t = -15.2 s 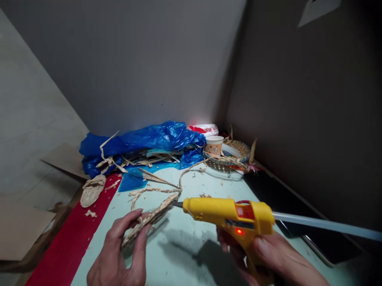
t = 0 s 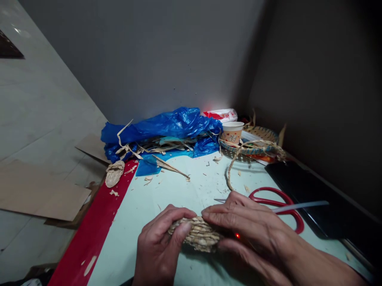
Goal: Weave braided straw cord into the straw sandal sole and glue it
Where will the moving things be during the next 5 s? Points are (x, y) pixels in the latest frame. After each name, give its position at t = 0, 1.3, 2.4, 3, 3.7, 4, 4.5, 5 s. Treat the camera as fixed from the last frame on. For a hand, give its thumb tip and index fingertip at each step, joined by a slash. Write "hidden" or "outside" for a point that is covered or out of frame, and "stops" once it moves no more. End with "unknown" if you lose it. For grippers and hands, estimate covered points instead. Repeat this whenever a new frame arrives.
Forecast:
woven straw sandal sole with braided cord: (197, 234) (209, 236) (210, 241) (207, 239) (212, 238) (213, 241) (205, 233) (197, 229)
left hand: (187, 219)/(196, 221) (203, 238)/(209, 215) (203, 225)/(204, 227) (202, 223)/(203, 228) (195, 243)/(203, 237) (196, 246)/(207, 245) (195, 221)/(201, 227) (192, 215)/(195, 219)
right hand: (233, 243)/(211, 220) (231, 253)/(213, 210) (237, 258)/(212, 219) (235, 254)/(214, 219) (245, 237)/(230, 228) (256, 244)/(231, 226) (261, 239)/(224, 222) (249, 234)/(223, 222)

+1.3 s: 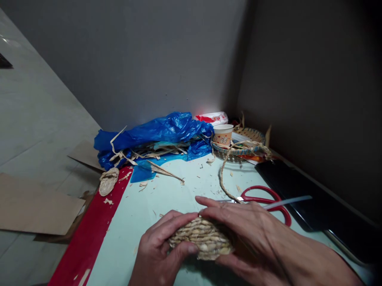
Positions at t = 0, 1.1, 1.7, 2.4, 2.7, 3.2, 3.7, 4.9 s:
woven straw sandal sole with braided cord: (201, 238) (201, 242) (198, 241) (203, 239) (203, 242) (196, 235) (189, 231) (208, 240)
left hand: (196, 240)/(200, 217) (196, 227)/(197, 229) (194, 225)/(195, 230) (188, 246)/(195, 239) (189, 248)/(199, 247) (187, 224)/(193, 229) (185, 218)/(188, 222) (206, 216)/(201, 220)
right hand: (222, 252)/(203, 211) (225, 256)/(202, 220) (224, 253)/(203, 220) (234, 235)/(218, 227) (242, 241)/(218, 225) (245, 236)/(214, 223) (236, 233)/(213, 222) (218, 224)/(213, 222)

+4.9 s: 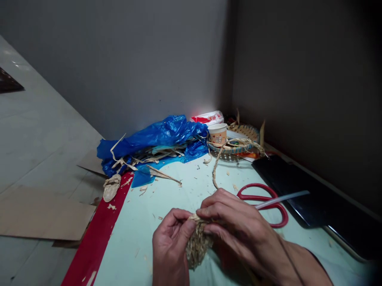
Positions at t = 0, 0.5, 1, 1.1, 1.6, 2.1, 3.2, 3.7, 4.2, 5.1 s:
woven straw sandal sole with braided cord: (196, 241) (207, 230) (212, 219) (213, 213) (213, 242) (212, 235) (213, 224) (213, 218) (220, 205) (227, 190)
left hand: (196, 217)/(193, 222) (206, 218)/(198, 201) (185, 202)/(184, 192) (179, 198)/(176, 198) (198, 212)/(192, 236) (194, 206)/(197, 216) (169, 196)/(169, 221) (123, 204)/(120, 205) (120, 194)/(117, 184) (159, 216)/(159, 199)
right hand: (206, 225)/(200, 223) (212, 209)/(204, 192) (217, 193)/(214, 184) (221, 187)/(219, 176) (216, 206)/(213, 190) (217, 201)/(215, 186) (218, 193)/(216, 181) (219, 187)/(216, 178) (227, 184)/(224, 167) (238, 168)/(235, 157)

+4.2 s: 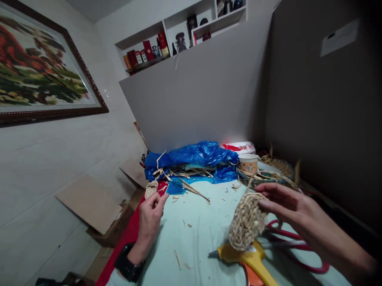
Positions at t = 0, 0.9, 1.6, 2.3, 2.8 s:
woven straw sandal sole with braided cord: (248, 221) (255, 211) (252, 213) (252, 214) (242, 221)
left hand: (166, 193)/(163, 186) (187, 224)/(188, 209) (188, 207)/(186, 197) (194, 226)/(197, 213) outside
right hand: (255, 202)/(254, 191) (265, 192)/(264, 185) (259, 193)/(259, 188) (258, 194)/(257, 189) (250, 198)/(249, 194)

